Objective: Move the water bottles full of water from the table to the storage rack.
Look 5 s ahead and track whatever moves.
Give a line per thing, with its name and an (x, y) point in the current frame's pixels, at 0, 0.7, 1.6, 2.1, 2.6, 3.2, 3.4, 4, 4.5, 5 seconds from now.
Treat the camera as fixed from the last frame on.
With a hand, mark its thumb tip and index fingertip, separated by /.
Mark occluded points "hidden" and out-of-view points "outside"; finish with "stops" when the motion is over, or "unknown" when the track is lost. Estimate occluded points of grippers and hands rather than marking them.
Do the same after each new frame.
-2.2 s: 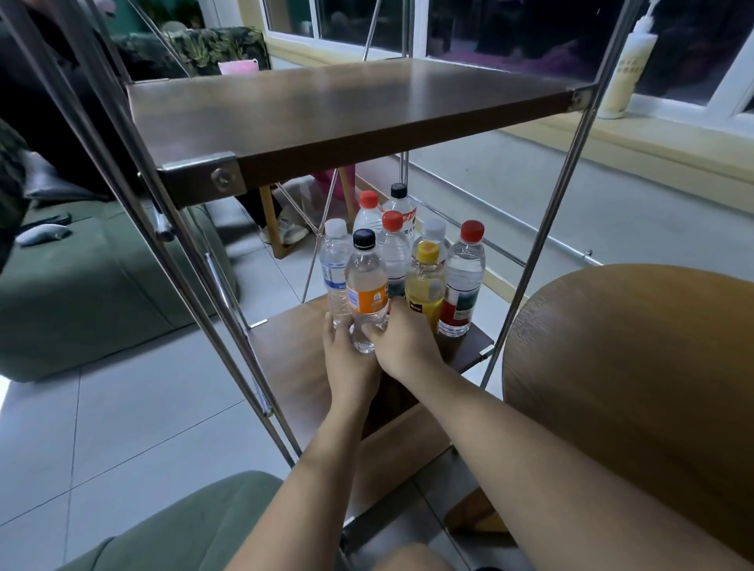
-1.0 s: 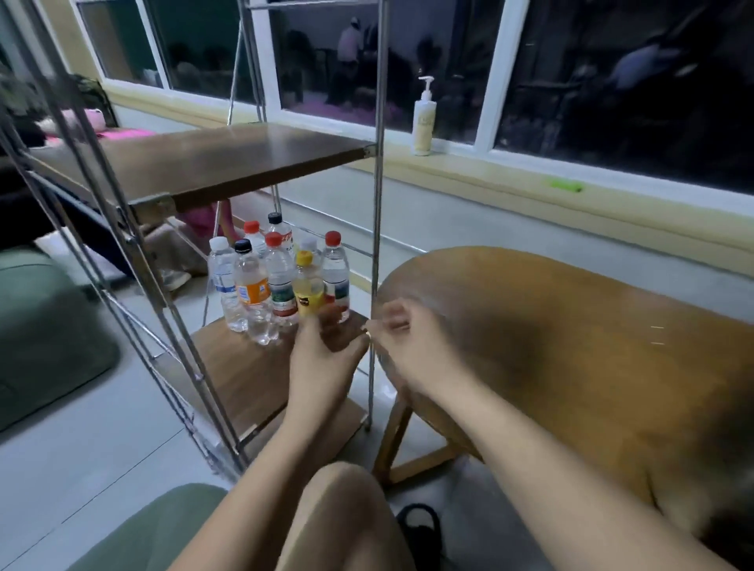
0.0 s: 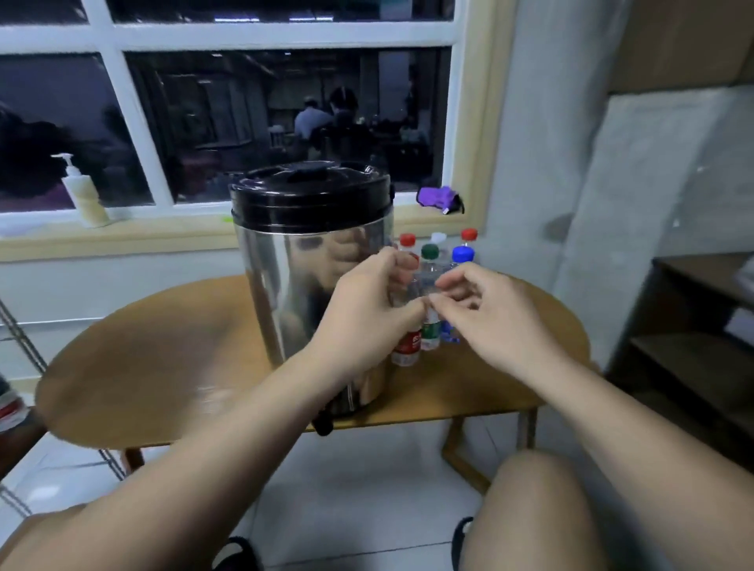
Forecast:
red-capped water bottle with red label: (406, 324) (418, 315) (446, 327) (320, 377) outside outside outside outside outside outside
blue drink bottle with blue cap: (456, 294) (456, 294) (475, 312) (414, 340) (125, 389) outside outside outside outside outside
left hand: (425, 303)/(417, 268) (430, 263)/(432, 252) (454, 297)/(444, 279) (330, 299)/(317, 277) outside outside outside outside outside outside
right hand: (431, 297)/(436, 289) (462, 271)/(475, 245) (466, 300)/(481, 282) (397, 317)/(398, 285) (64, 383)/(100, 343) outside outside outside outside outside

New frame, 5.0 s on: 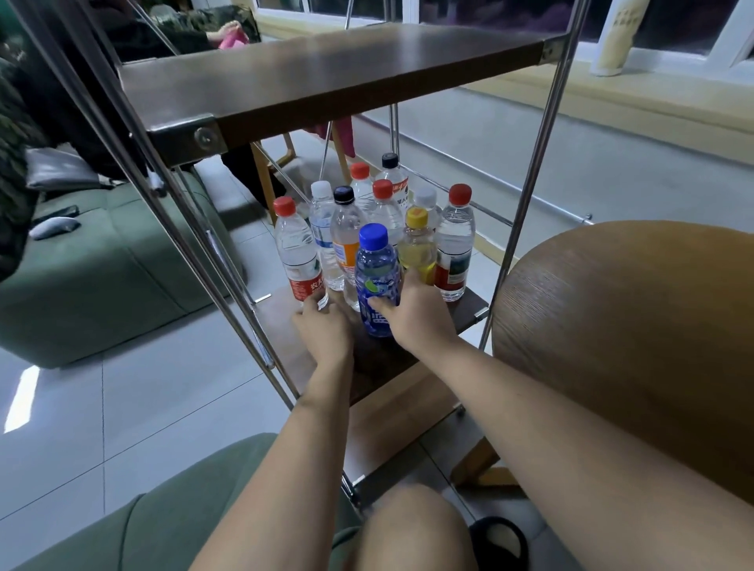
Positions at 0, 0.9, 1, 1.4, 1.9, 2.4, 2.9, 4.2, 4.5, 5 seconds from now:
green-capped water bottle: hidden hidden hidden hidden hidden hidden hidden hidden (408, 415) (333, 302)
red-capped water bottle with red label: hidden hidden hidden hidden hidden hidden hidden hidden outside (391, 358)
left hand: (329, 301)/(319, 291) (582, 420)/(585, 410) (740, 523)/(752, 512) unknown
right hand: (373, 298)/(400, 284) (632, 466)/(670, 473) outside unknown

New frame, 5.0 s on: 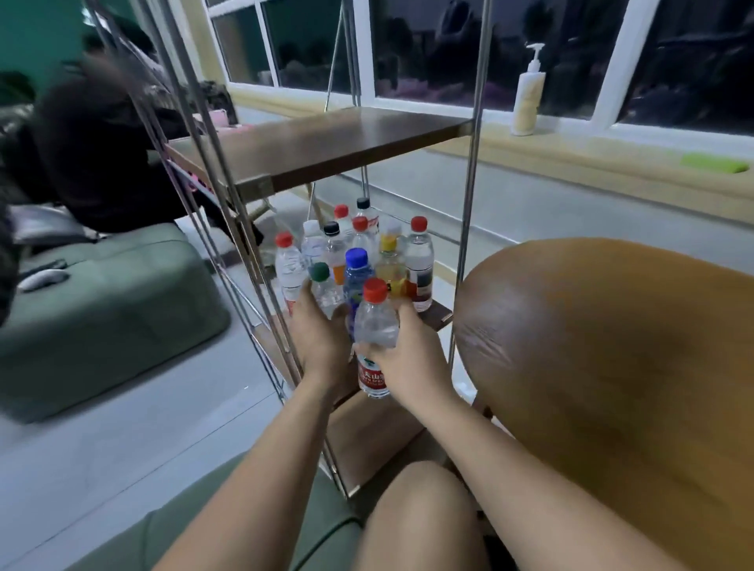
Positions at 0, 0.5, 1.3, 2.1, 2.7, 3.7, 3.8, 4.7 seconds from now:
green-capped water bottle: (326, 308) (308, 296) (298, 294) stops
red-capped water bottle with red label: (376, 338) (358, 321) (339, 313) (328, 308) stops
left hand: (345, 303)/(314, 277) (335, 302)/(309, 282) (316, 326)/(303, 306) (349, 336)/(343, 325) outside unknown
right hand: (356, 343)/(380, 307) (342, 323)/(364, 285) (337, 339)/(360, 316) (373, 332)/(383, 329) outside unknown

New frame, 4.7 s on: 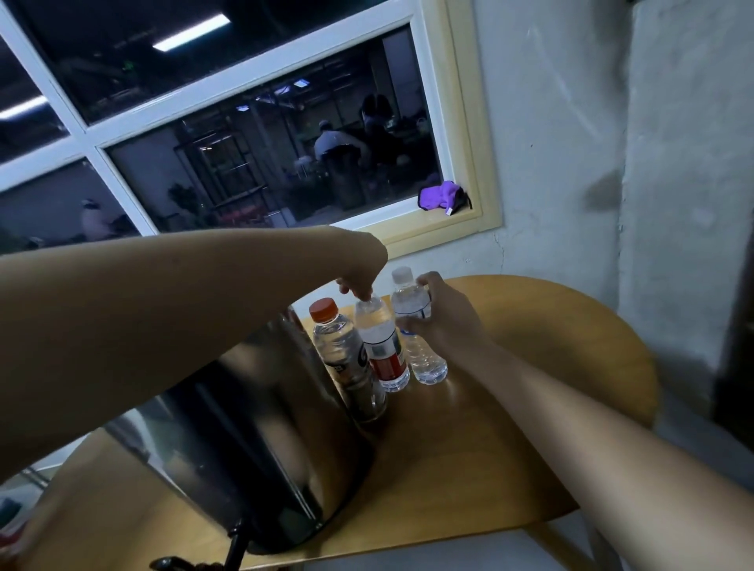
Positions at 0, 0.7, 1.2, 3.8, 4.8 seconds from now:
red-capped water bottle with red label: (382, 339) (390, 321) hidden outside outside
white-capped water bottle with blue label: (418, 327) (489, 348) outside outside outside
left hand: (369, 294)/(355, 286) (380, 216)/(376, 211) outside outside outside
right hand: (396, 322)/(418, 284) (447, 338)/(479, 267) outside outside outside

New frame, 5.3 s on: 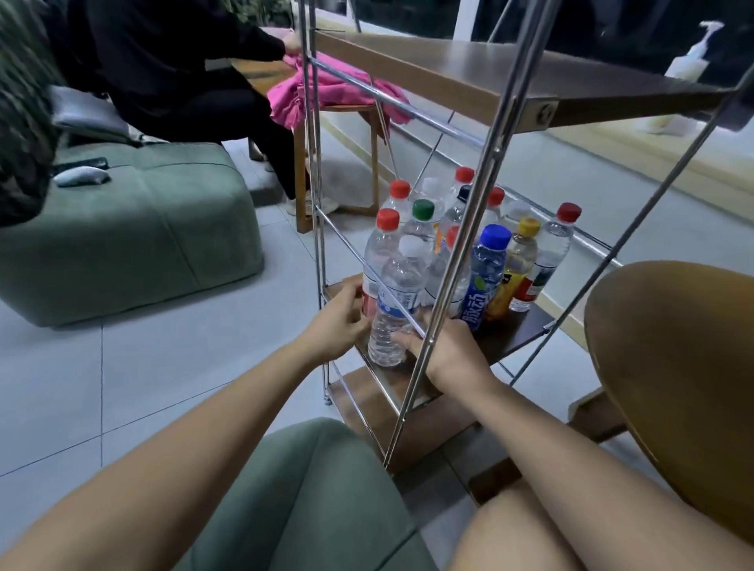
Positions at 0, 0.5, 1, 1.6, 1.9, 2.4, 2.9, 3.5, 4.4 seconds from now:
red-capped water bottle with red label: (378, 266) (359, 254) (353, 247) (354, 255) stops
white-capped water bottle with blue label: (395, 303) (382, 289) (375, 283) (379, 276) (382, 285) stops
left hand: (384, 313)/(373, 286) (369, 298)/(355, 278) (349, 300)/(336, 280) (374, 332)/(361, 308) (366, 354)/(358, 348) outside unknown
right hand: (397, 335)/(411, 330) (382, 321)/(395, 318) (375, 318)/(387, 316) (392, 318)/(380, 313) (441, 328)/(437, 314) outside unknown

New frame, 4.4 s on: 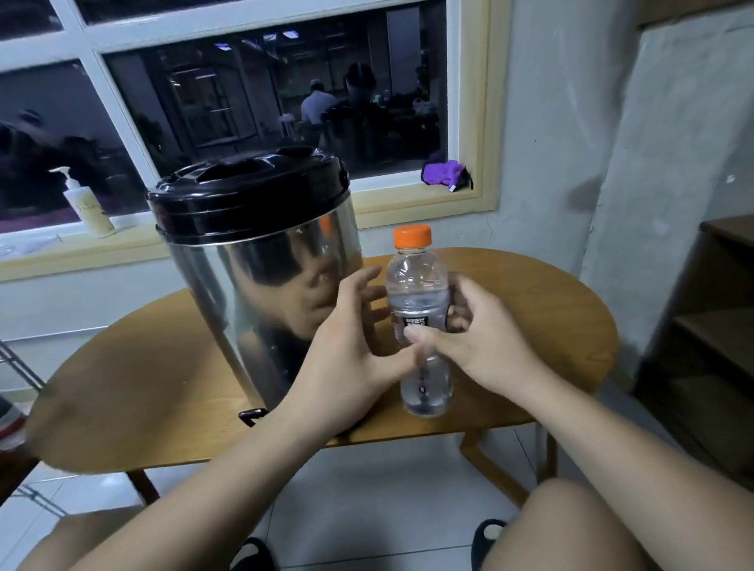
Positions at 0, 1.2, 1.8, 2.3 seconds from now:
orange-capped clear bottle: (419, 321) outside outside outside
left hand: (431, 348)/(383, 266) outside outside outside
right hand: (411, 334)/(422, 289) outside outside outside

